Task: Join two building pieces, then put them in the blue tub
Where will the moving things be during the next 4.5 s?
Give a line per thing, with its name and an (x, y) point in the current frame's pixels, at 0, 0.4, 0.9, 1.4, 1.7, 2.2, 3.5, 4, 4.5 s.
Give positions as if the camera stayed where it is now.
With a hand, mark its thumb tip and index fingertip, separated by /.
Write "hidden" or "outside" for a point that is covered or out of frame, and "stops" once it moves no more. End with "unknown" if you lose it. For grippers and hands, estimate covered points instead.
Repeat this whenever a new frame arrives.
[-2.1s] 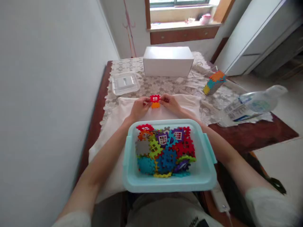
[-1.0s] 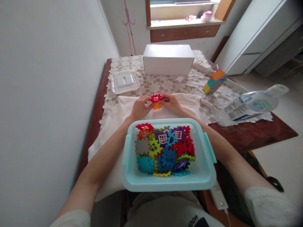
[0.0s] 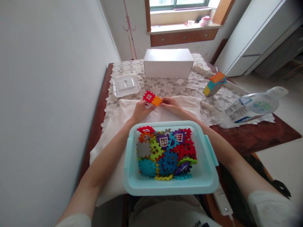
orange square building tile: (157, 102) (160, 96) stops
left hand: (157, 105)/(154, 103) (156, 104)/(153, 101) (153, 102)/(149, 100) (150, 98)/(146, 99) (150, 98)/(147, 101) (151, 100)/(148, 102) (150, 99)/(148, 98) stops
right hand: (159, 103)/(161, 103) (163, 98)/(164, 99) (164, 97)/(166, 98) stops

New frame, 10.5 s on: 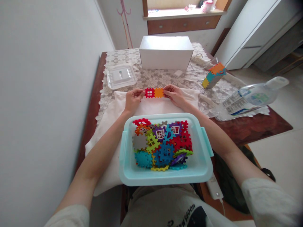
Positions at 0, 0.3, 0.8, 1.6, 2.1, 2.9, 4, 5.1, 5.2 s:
orange square building tile: (159, 93) (159, 93) (160, 92) (161, 92) (159, 96) (162, 92) (178, 120) stops
light blue tub of building pieces: (165, 150) (165, 150) (165, 150) (165, 150) (165, 150) (165, 150) (165, 152) (175, 111) (174, 108)
left hand: (147, 93)/(145, 94) (146, 94)/(145, 94) (145, 94)/(146, 94) (148, 96)/(148, 93) (154, 98)/(152, 94) (156, 100)/(153, 101) (155, 109)/(151, 93) (138, 133)/(139, 136) (181, 175)/(181, 148)
right hand: (161, 92)/(165, 91) (161, 91)/(165, 91) (162, 90)/(165, 91) (162, 87)/(167, 90) (160, 94)/(161, 90) (163, 90)/(165, 90) (175, 120)/(161, 114) (189, 92)/(183, 87) (189, 91)/(184, 85)

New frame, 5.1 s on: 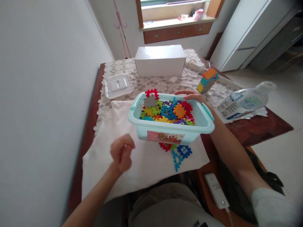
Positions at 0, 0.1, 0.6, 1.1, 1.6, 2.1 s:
light blue tub of building pieces: (170, 118) (169, 114) (164, 122) (165, 128) (165, 129) (162, 144)
bunch of mostly blue building pieces: (180, 154) (180, 154) (186, 168) (184, 180) (179, 180) (150, 177)
left hand: (134, 143)/(134, 146) (179, 185)/(178, 155) (184, 173)/(187, 162) (178, 178)/(185, 172) (171, 178)/(180, 171) (161, 192)/(171, 183)
right hand: (182, 99)/(176, 94) (183, 98)/(178, 91) (178, 103)/(173, 97) (177, 106)/(172, 102) (176, 106)/(172, 103) (172, 109)/(167, 110)

